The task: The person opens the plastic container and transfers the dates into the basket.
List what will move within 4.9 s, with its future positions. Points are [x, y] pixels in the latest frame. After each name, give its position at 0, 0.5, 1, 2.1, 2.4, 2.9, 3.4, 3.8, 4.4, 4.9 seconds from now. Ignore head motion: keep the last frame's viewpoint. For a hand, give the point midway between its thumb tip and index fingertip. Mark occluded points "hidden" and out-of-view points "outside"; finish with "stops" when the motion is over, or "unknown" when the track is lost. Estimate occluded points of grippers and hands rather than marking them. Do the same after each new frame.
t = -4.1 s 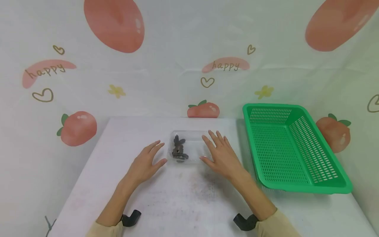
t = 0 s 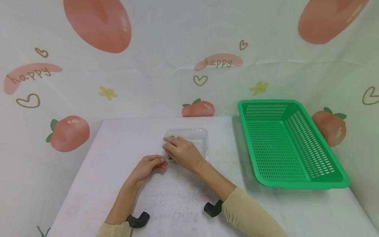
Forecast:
clear plastic clamshell container: [186, 145] [187, 145] [186, 143] [188, 137] [189, 137] [188, 138] [190, 141] stops
left hand: [163, 162] [165, 163] [165, 164] [166, 151] [167, 151] [167, 152] [168, 153] [168, 154] stops
right hand: [163, 149] [163, 138] [175, 124] [205, 111] [208, 113] [207, 117] [200, 126] [190, 135] [186, 145] [189, 147]

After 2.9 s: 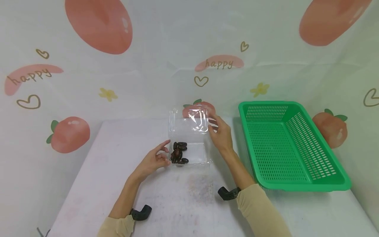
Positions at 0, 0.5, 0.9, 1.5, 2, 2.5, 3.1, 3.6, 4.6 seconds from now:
right hand: [208, 119] [201, 127] [191, 137] [186, 146] [189, 148] [186, 148] [181, 148] [179, 147] [182, 143]

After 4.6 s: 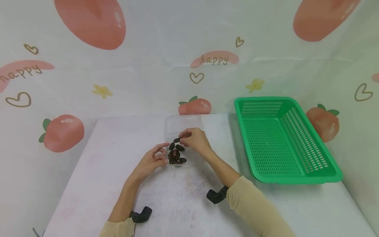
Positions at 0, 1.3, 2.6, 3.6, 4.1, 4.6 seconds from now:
dark brown date: [177, 140] [211, 116] [249, 108] [247, 120] stops
right hand: [178, 139] [213, 115] [252, 108] [248, 120] [248, 121] [251, 120]

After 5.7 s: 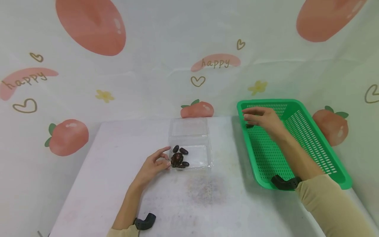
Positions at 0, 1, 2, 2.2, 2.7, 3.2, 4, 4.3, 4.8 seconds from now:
dark brown date: [184, 151] [184, 151] [184, 151] [184, 151] [184, 151] [183, 151] [182, 150] [182, 146] [184, 138]
right hand: [243, 114] [209, 130] [185, 144] [185, 145] [183, 148] [182, 152] [180, 151] [180, 147] [183, 138]

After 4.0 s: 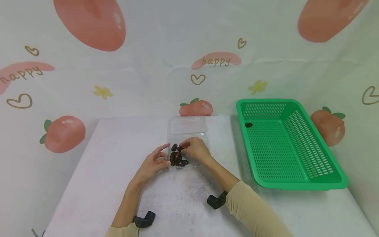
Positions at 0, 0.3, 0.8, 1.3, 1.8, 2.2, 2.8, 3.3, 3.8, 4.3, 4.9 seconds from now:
dark brown date: [181, 149] [180, 145] [184, 136] [197, 128] [218, 120] [234, 116] [253, 113] [261, 116] [261, 119] [259, 123] [259, 124]
right hand: [179, 150] [179, 145] [182, 137] [197, 128] [219, 120] [235, 114] [254, 113] [261, 115] [262, 118] [261, 122] [263, 120]

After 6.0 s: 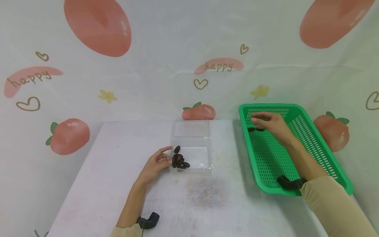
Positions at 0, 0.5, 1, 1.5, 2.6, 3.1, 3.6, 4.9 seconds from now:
right hand: [253, 118] [245, 122] [229, 131] [211, 135] [188, 155] [184, 160] [185, 167] [184, 158]

